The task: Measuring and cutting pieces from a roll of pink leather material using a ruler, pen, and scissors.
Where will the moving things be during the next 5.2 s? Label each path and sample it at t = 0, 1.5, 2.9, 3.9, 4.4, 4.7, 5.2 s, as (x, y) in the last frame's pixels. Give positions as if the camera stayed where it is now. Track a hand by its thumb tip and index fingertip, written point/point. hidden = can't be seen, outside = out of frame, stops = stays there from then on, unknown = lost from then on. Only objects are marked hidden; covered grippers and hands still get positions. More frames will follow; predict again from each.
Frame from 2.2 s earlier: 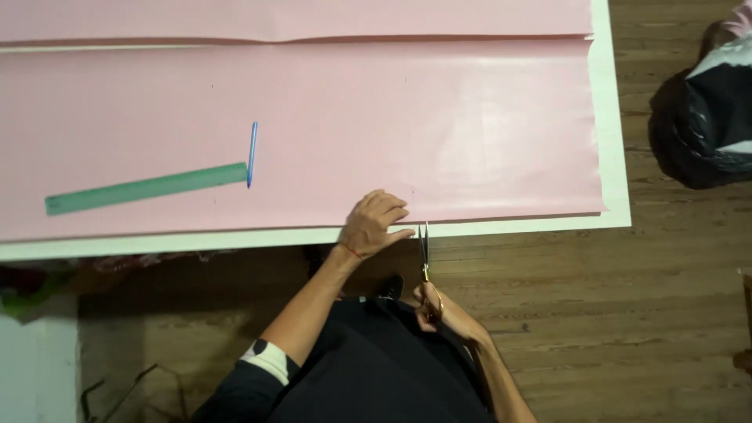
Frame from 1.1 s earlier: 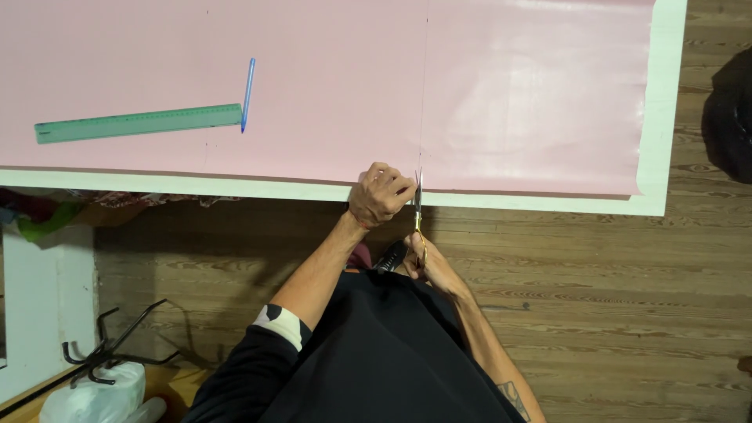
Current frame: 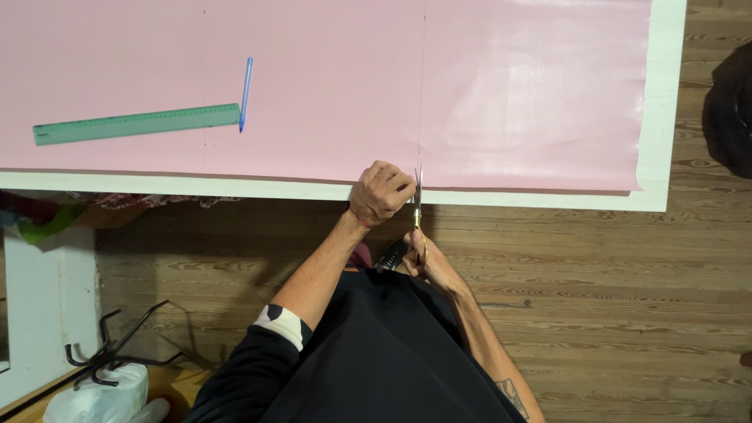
gold-handled scissors: (418, 216) (420, 214) (421, 209) (440, 218) (445, 219) (446, 219) (449, 208)
long pink leather strip: (323, 94) (321, 96) (317, 94) (339, 108) stops
left hand: (415, 187)/(411, 186) (414, 194)/(412, 191) (414, 203)/(410, 199) (428, 220)/(427, 218) (432, 232)/(431, 225) (431, 241)/(435, 221) (430, 235)/(433, 230)
right hand: (418, 230)/(408, 249) (413, 233)/(406, 248) (417, 223)/(413, 242) (437, 229)/(427, 249) (443, 230)/(428, 248) (443, 229)/(428, 248) (445, 223)/(434, 242)

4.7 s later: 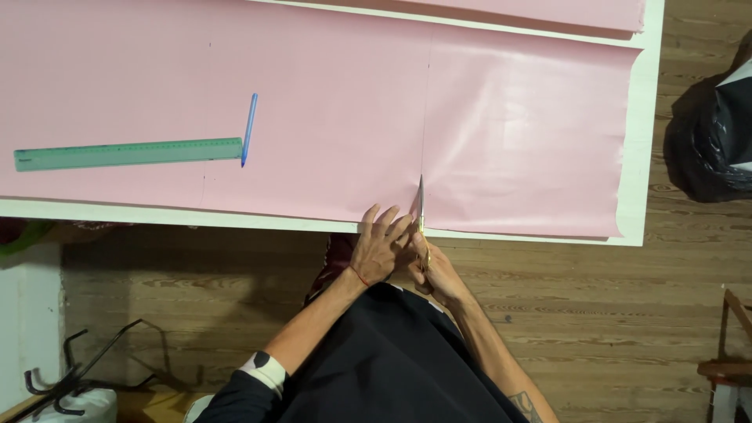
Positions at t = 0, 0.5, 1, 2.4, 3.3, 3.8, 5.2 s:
gold-handled scissors: (421, 223) (424, 213) (426, 206) (432, 175) (420, 140) (380, 173) (390, 182)
long pink leather strip: (317, 118) (318, 118) (319, 116) (323, 114) (356, 113) (356, 113) (266, 118)
left hand: (408, 246)/(411, 226) (406, 239)/(409, 235) (405, 242)/(407, 235) (408, 256)/(401, 259) (656, 220)/(728, 160) (663, 247)/(729, 205) (373, 260)/(370, 220)
right hand: (418, 233)/(404, 252) (419, 227)/(410, 247) (423, 220)/(411, 239) (430, 188)/(414, 207) (449, 188)/(428, 207) (497, 267)/(470, 273) (392, 183)/(373, 208)

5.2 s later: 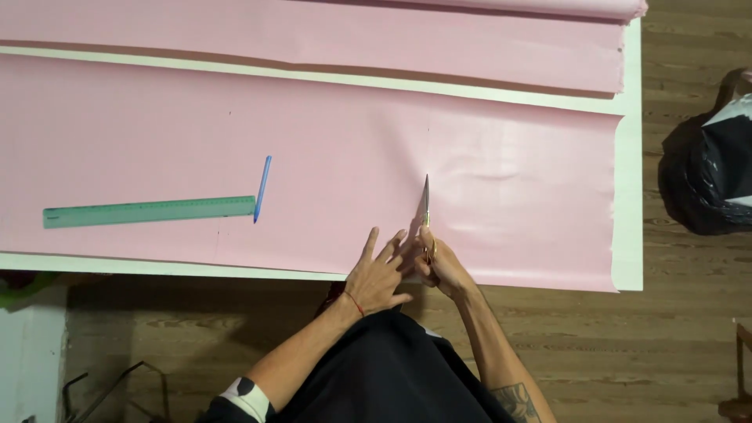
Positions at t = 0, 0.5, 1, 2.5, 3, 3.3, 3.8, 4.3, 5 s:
gold-handled scissors: (425, 223) (427, 222) (428, 214) (429, 195) (428, 184) (430, 176) (432, 161) (435, 151) (434, 137)
long pink leather strip: (311, 176) (317, 180) (321, 177) (329, 188) (328, 189) (327, 190) (329, 192) (328, 193) (325, 198)
left hand: (412, 300)/(406, 260) (405, 308)/(398, 278) (408, 306)/(417, 270) (409, 313)/(422, 278) (408, 313)/(426, 273) stops
right hand: (428, 225)/(409, 248) (427, 232)/(414, 255) (427, 227)/(399, 245) (429, 209)/(414, 229) (427, 199)/(419, 220) (428, 191)/(418, 212) (430, 174)/(422, 198) (432, 162)/(424, 189) (434, 144)/(425, 172)

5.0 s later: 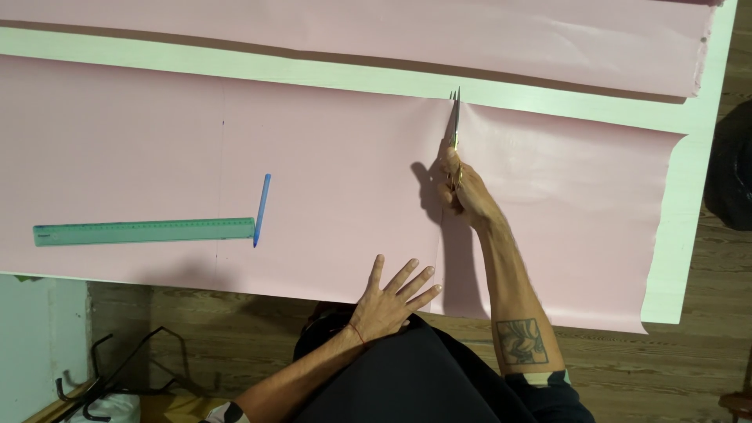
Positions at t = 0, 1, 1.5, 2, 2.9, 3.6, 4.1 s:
gold-handled scissors: (455, 140) (685, 320) hidden hidden outside (393, 128) (315, 216)
green straight ruler: (143, 231) (143, 231) (143, 231) (143, 231) (143, 231) (143, 231) (20, 206)
long pink leather strip: (331, 195) (154, 147) stops
plain pink leather rectangle: hidden (543, 222) (597, 329) outside outside outside outside
left hand: (415, 327)/(438, 288) (442, 291)/(442, 286) (503, 290)/(511, 287) unknown
right hand: (454, 150)/(441, 178) (629, 299)/(659, 324) unknown

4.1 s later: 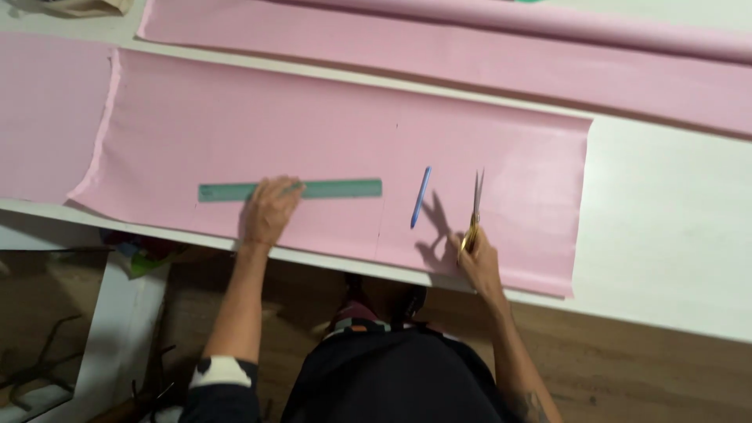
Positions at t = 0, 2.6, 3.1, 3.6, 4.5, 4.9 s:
gold-handled scissors: (475, 219) (463, 208) (451, 221) (435, 239) (431, 253) (427, 256)
green straight ruler: (290, 190) hidden hidden hidden (678, 208) (678, 208)
pink leather panel with seam: (49, 115) (49, 115) (49, 115) (67, 119) (78, 31) (90, 26)
left hand: (301, 201)/(306, 188) (444, 234)/(434, 188) (255, 164)/(240, 143) (99, 194)/(83, 181) outside outside
right hand: (450, 236)/(462, 242) (480, 218)/(462, 239) unknown

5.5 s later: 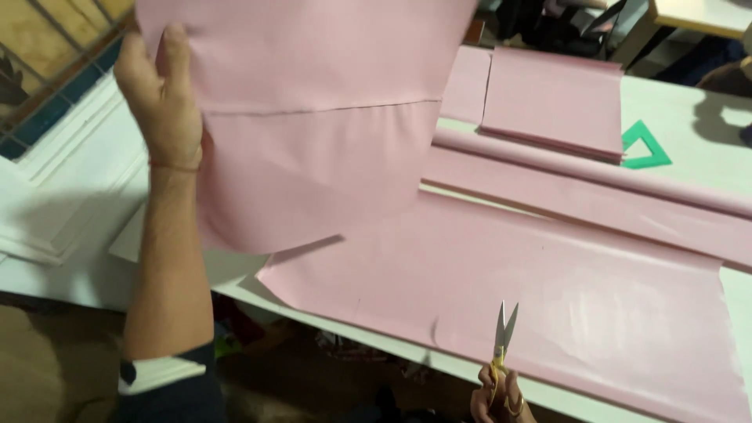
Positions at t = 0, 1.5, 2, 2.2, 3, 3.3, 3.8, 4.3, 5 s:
gold-handled scissors: (501, 355) (506, 364) (498, 362) (488, 354) (478, 358) (478, 359) (471, 359) (470, 358) (428, 316)
pink leather panel with seam: (311, 112) (399, 189) (401, 198) (402, 200) (404, 197) (404, 197) (403, 199) stops
left hand: (181, 38)/(191, 38) (348, 225)/(335, 228) (386, 253)/(371, 241) (385, 254)/(372, 244) (391, 260)/(373, 245) (385, 251)/(381, 251) (382, 252)/(379, 252) (375, 246)/(370, 252) (384, 257)/(379, 253)
right hand: (521, 369)/(493, 384) (527, 380)/(492, 393) (519, 373)/(487, 388) (486, 361)/(477, 385) (466, 369)/(467, 383) (465, 371)/(467, 386) (478, 367)/(465, 388) (468, 369)/(463, 389) (423, 325)/(416, 338)

